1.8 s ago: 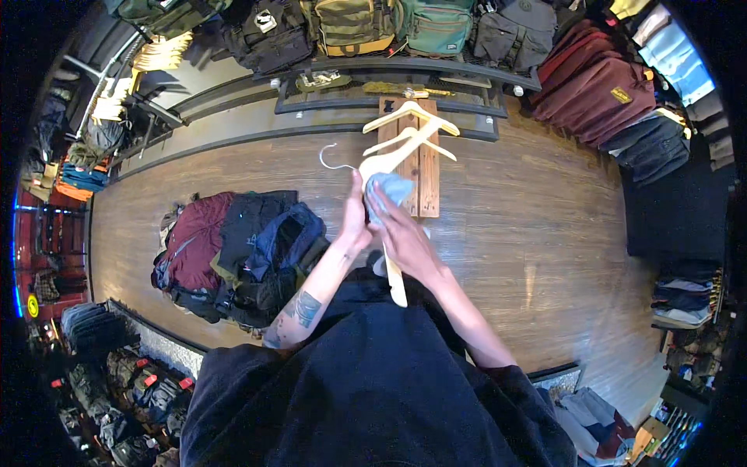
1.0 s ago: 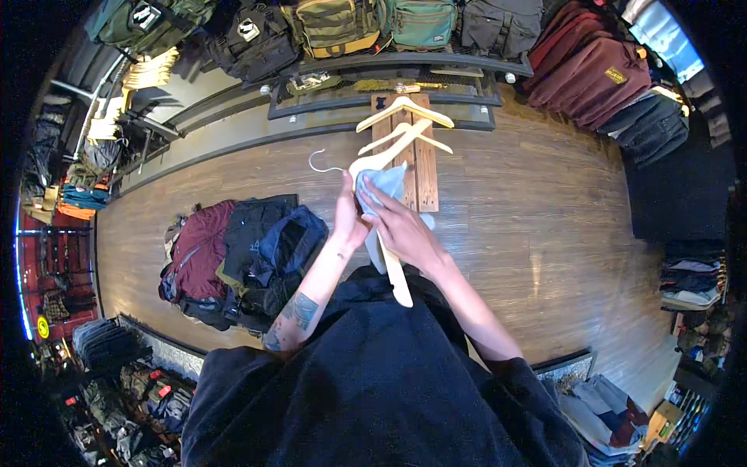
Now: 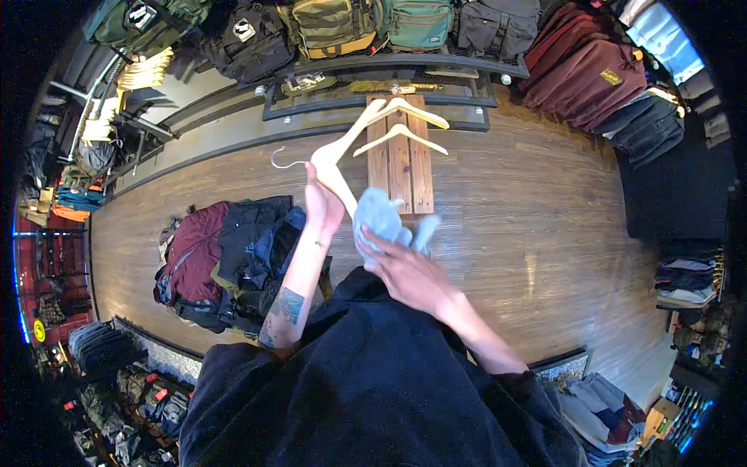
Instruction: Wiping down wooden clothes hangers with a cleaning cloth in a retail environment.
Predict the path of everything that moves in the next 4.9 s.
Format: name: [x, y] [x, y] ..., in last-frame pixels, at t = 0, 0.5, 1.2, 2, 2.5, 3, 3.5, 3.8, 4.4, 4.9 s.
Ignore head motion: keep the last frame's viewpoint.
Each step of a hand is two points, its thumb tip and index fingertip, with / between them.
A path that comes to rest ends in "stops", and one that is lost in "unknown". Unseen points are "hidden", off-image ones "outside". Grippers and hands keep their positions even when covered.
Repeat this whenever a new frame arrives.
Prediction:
light wooden clothes hanger: [327, 161] [357, 173] [359, 179] [345, 169] [347, 166] [328, 152] [360, 154] [323, 156] [373, 186] [370, 145]
blue-grey cleaning cloth: [381, 222] [372, 196] [373, 176] [374, 190] [384, 210] [396, 244] [405, 199] [422, 245] [462, 202] [380, 127]
left hand: [307, 161]/[334, 151] [334, 177]/[366, 176] [334, 179]/[363, 171] [323, 172]/[354, 163] [320, 168]/[347, 155] [307, 156]/[334, 142] [337, 155]/[367, 143] [303, 157]/[314, 136] [364, 178]/[363, 178] [351, 125]/[368, 132]
right hand: [373, 268]/[364, 244] [367, 229]/[356, 205] [367, 222]/[350, 196] [369, 220]/[357, 202] [380, 238]/[366, 216] [399, 274]/[380, 256] [407, 238]/[391, 217] [410, 276]/[401, 245] [492, 167]/[486, 162] [365, 171]/[350, 143]

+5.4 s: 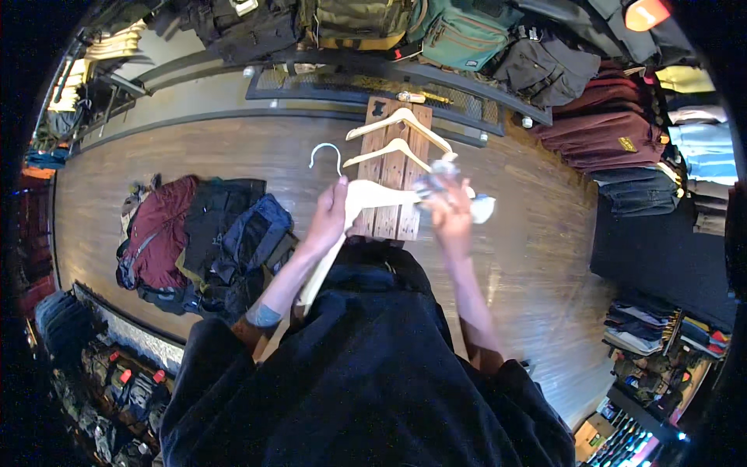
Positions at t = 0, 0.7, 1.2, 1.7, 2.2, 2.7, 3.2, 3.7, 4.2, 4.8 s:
light wooden clothes hanger: [361, 195] [370, 195] [377, 194] [379, 177] [369, 181] [383, 177] [364, 178] [363, 173] [372, 170] [367, 164]
blue-grey cleaning cloth: [448, 191] [443, 196] [452, 205] [447, 166] [386, 158] [460, 153] [454, 151] [405, 157] [432, 142] [458, 134]
left hand: [343, 178]/[361, 195] [353, 178]/[364, 192] [359, 175]/[375, 190] [358, 163]/[374, 170] [349, 170]/[364, 173] [360, 167]/[375, 171] [339, 165]/[358, 170] [339, 164]/[360, 164] [348, 160]/[364, 163] [345, 154]/[362, 157]
right hand: [425, 202]/[422, 188] [420, 200]/[417, 194] [477, 188]/[466, 179] [460, 169]/[449, 155] [400, 193]/[382, 183] [441, 168]/[428, 153] [460, 146]/[451, 129] [412, 175]/[397, 158] [409, 176]/[393, 159] [441, 140]/[427, 127]

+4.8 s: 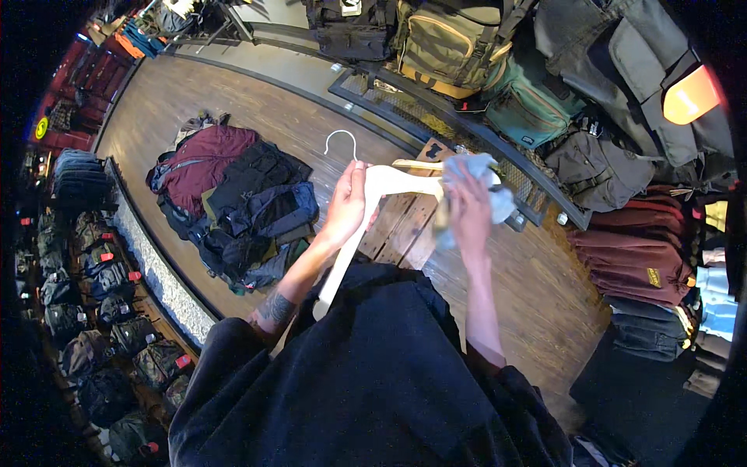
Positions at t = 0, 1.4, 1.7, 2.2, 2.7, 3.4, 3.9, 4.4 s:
light wooden clothes hanger: [377, 180] [335, 138] [358, 155] [329, 155] [349, 166] [343, 165] [361, 183] [343, 163]
blue-grey cleaning cloth: [473, 189] [344, 237] [343, 203] [319, 271] [347, 170] [340, 214] [356, 180] [325, 217]
left hand: [361, 162]/[377, 173] [317, 129]/[347, 120] [335, 148]/[363, 140] [314, 145]/[334, 135] [337, 164]/[359, 152] [323, 160]/[343, 151] [345, 173]/[369, 167] [316, 160]/[338, 156]
right hand: [455, 189]/[447, 172] [364, 288]/[343, 276] [369, 244]/[347, 232] [352, 305]/[332, 299] [372, 216]/[350, 204] [362, 259]/[344, 250] [374, 225]/[359, 213] [355, 251]/[344, 253]

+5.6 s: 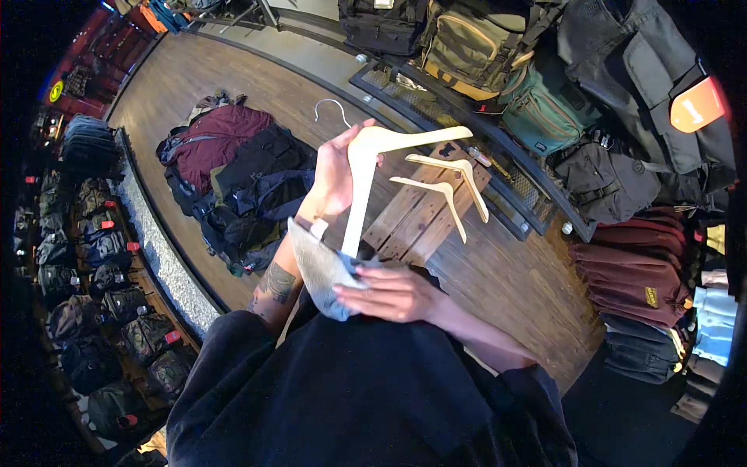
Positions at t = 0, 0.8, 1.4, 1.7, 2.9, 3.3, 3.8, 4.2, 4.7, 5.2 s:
light wooden clothes hanger: [365, 142] [364, 151] [365, 158] [386, 185] [409, 184] [428, 197] [460, 182] [464, 165] stops
blue-grey cleaning cloth: [323, 271] [328, 240] [327, 282] [393, 178] [401, 230] [395, 250] stops
left hand: [355, 127]/[375, 124] [351, 135]/[374, 130] [355, 142]/[375, 138] [371, 168]/[397, 166] [394, 177]/[399, 183] [426, 189]/[421, 193] [453, 184]/[453, 176] [440, 170]/[442, 165] stops
right hand: [356, 302]/[342, 298] [365, 265]/[353, 265] [362, 311]/[347, 310] [402, 210]/[388, 204] [413, 237]/[411, 234] [457, 227]/[464, 220] [464, 216]/[470, 207] [473, 195]/[477, 189] stops

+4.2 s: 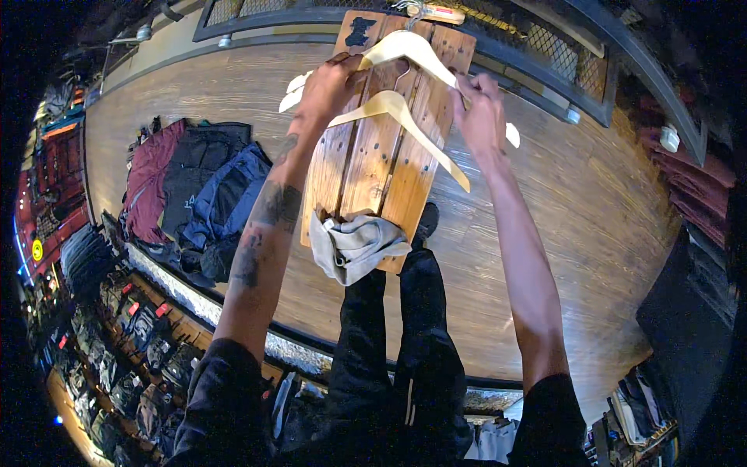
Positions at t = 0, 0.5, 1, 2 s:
blue-grey cleaning cloth: [354, 245] [354, 245] [354, 245] [342, 256]
left hand: [365, 75]/[366, 63] [365, 65]/[365, 55] [366, 65]/[365, 54] [320, 230]/[302, 208]
right hand: [455, 93]/[457, 77] [449, 83]/[456, 70] [449, 88]/[457, 77] [378, 247]/[360, 239]

